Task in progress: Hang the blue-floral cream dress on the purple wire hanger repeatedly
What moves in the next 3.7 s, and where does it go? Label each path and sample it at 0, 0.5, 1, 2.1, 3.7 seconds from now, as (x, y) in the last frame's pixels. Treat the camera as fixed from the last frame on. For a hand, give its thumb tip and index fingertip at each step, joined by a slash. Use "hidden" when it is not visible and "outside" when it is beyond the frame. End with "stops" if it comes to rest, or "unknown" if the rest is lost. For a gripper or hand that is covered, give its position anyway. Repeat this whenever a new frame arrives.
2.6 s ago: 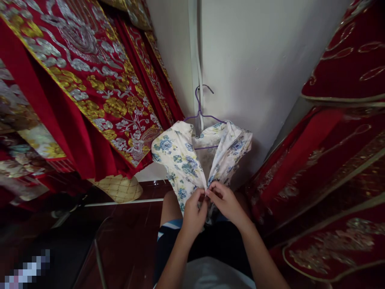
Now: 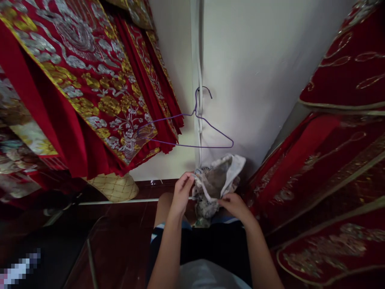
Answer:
blue-floral cream dress: (214, 186) (205, 202) (228, 220) (204, 177) (215, 168)
left hand: (194, 177)/(196, 182) (205, 181)/(215, 180) (195, 212)/(193, 209) (161, 155)/(166, 156) (164, 149)/(163, 150)
right hand: (218, 200)/(223, 203) (206, 197)/(205, 191) (238, 208)/(233, 197) (222, 147)/(226, 153) unknown

